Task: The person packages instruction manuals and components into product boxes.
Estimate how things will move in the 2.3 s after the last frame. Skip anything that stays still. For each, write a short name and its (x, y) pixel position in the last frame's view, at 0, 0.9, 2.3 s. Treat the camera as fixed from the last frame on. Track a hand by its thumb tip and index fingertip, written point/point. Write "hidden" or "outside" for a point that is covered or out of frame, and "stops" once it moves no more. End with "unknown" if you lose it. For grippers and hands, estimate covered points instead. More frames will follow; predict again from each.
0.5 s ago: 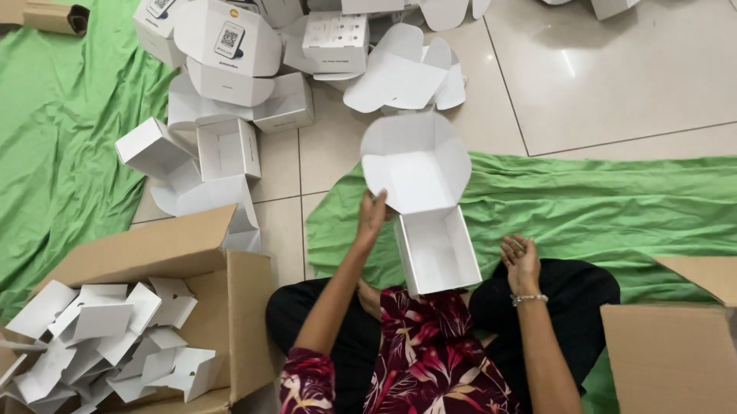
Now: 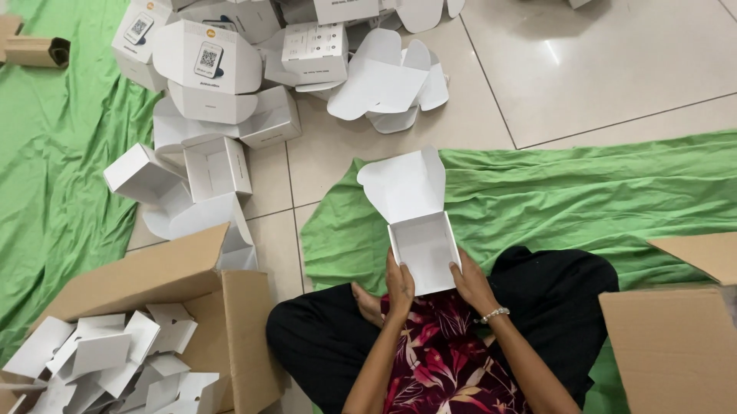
open white product box: (418, 230) (431, 223) (426, 223)
left hand: (401, 262)/(392, 242) (408, 297)/(408, 293) (312, 320)/(320, 319)

